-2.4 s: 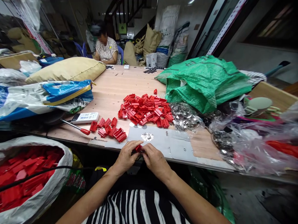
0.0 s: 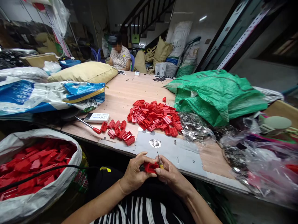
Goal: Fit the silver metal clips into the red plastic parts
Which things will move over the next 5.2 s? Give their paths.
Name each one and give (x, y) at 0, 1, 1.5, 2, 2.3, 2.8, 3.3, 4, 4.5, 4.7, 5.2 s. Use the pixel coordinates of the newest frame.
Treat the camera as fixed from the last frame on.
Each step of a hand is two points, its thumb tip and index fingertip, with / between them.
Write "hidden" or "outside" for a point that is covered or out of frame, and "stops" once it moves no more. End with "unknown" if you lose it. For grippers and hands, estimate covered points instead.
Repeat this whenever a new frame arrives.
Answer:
red plastic part: (151, 167) (120, 132) hidden hidden hidden hidden hidden hidden hidden hidden hidden
red plastic part: hidden hidden (176, 132) (163, 142) (150, 157) (147, 156) (148, 155) (148, 154) (148, 158) (148, 159) (148, 161)
small yellow-handled screwdriver: (160, 162) (175, 145) (171, 148) (166, 151) (163, 153) (178, 141) (180, 147) (177, 147) (161, 158) (161, 160) (168, 157)
silver metal clip: hidden hidden hidden hidden hidden hidden (171, 146) (167, 146) (154, 156) (154, 157) hidden
left hand: (158, 175)/(155, 163) (123, 134)/(123, 127) (139, 153)/(143, 145) (148, 155)/(146, 142) (151, 154)/(149, 150) (145, 149)/(147, 146) (145, 150)/(148, 147) (147, 152)/(146, 146) (152, 163)/(150, 151) (153, 163)/(151, 152) (153, 165)/(151, 154)
right hand: (157, 168)/(158, 165) (169, 143)/(168, 141) (175, 134)/(177, 132) (168, 142)/(166, 145) (160, 153)/(158, 154) (176, 143)/(174, 144) (176, 146)/(174, 145) (169, 147)/(169, 148) (156, 158)/(154, 159) (154, 159)/(153, 161) (158, 157)/(157, 157)

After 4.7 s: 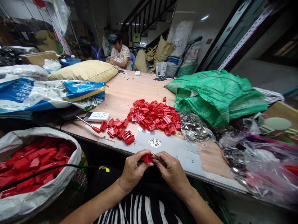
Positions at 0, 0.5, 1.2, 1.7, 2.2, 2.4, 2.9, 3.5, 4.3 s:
red plastic part: (148, 158) (148, 160) (150, 166) (149, 166) (140, 153) (141, 153) (141, 154) (142, 155) (144, 155)
small yellow-handled screwdriver: (161, 160) (167, 157) (159, 162) (159, 164) hidden hidden hidden (159, 148) (158, 151)
silver metal clip: hidden hidden hidden hidden hidden hidden (154, 145) (152, 149) (153, 154)
left hand: (152, 163)/(151, 151) (152, 164)/(150, 153) (155, 171)/(155, 161) (153, 172)/(152, 160) (145, 156)/(141, 149) (145, 156)/(142, 149) (145, 157)/(142, 150) (147, 158)/(144, 150) (148, 159)/(146, 151)
right hand: (154, 159)/(153, 161) (157, 157)/(156, 157) (154, 166)/(157, 165) (155, 168)/(154, 165) (156, 144)/(154, 144) (155, 145)/(154, 145) (156, 144)/(156, 144) (151, 149)/(153, 150) (154, 151)/(151, 150)

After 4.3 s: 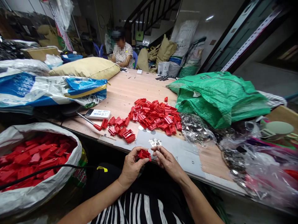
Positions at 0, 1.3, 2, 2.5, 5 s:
red plastic part: (145, 154) (144, 150) (144, 150) (144, 151) (119, 134)
left hand: (149, 158)/(147, 150) (146, 154)/(150, 145) (146, 155)/(148, 146) (146, 155)/(149, 146) (115, 130)/(116, 133)
right hand: (155, 150)/(152, 150) (154, 157)/(150, 156) (153, 157)/(150, 158) (152, 156)/(149, 157) (144, 148)/(143, 141)

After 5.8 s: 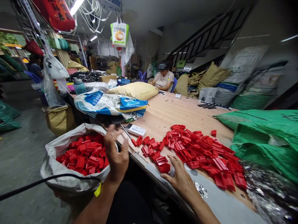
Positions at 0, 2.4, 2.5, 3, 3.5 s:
handful of red plastic parts: (147, 142) (147, 142) (147, 142) (145, 141) (153, 145)
left hand: (128, 140)/(125, 133) (139, 148)/(137, 138) (145, 150)/(144, 140) (152, 151)/(151, 137) (150, 148)/(151, 141)
right hand: (164, 172)/(167, 156) (132, 146)/(131, 135) (146, 150)/(146, 140) (163, 153)/(162, 144) (157, 153)/(158, 145)

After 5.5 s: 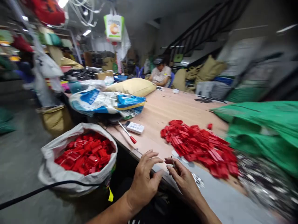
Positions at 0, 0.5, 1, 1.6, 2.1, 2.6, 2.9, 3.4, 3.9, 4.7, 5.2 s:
small yellow-handled screwdriver: (175, 165) (250, 219) outside hidden hidden hidden hidden hidden hidden hidden hidden
handful of silver metal clips: hidden hidden hidden hidden hidden hidden hidden hidden (264, 199) (266, 201) (251, 207)
left hand: (159, 170)/(163, 161) (179, 179)/(185, 172) (200, 197)/(206, 190) (200, 200)/(208, 195) (194, 191)/(201, 190) (195, 192)/(201, 190) (196, 191)/(203, 190) (197, 191)/(204, 191) (197, 191)/(205, 191) (205, 207)/(209, 192) (205, 207)/(207, 191)
right hand: (168, 165)/(165, 160) (240, 211)/(234, 203) outside/(256, 216) (254, 195)/(258, 180) (271, 205)/(279, 199) (265, 205)/(264, 194) (274, 197)/(279, 191) (242, 189)/(265, 188) (256, 194)/(264, 191) (260, 197)/(265, 197) (245, 202)/(250, 203)

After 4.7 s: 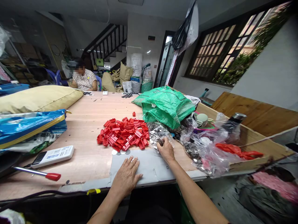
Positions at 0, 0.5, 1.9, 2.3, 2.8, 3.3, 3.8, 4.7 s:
handful of silver metal clips: (161, 142) (157, 151) (148, 161) (142, 161) (147, 160) stops
right hand: (159, 142)/(161, 140) (154, 151)/(156, 149) (158, 157)/(156, 156) (144, 160)/(140, 155) (150, 157)/(146, 152) (153, 156)/(149, 157) stops

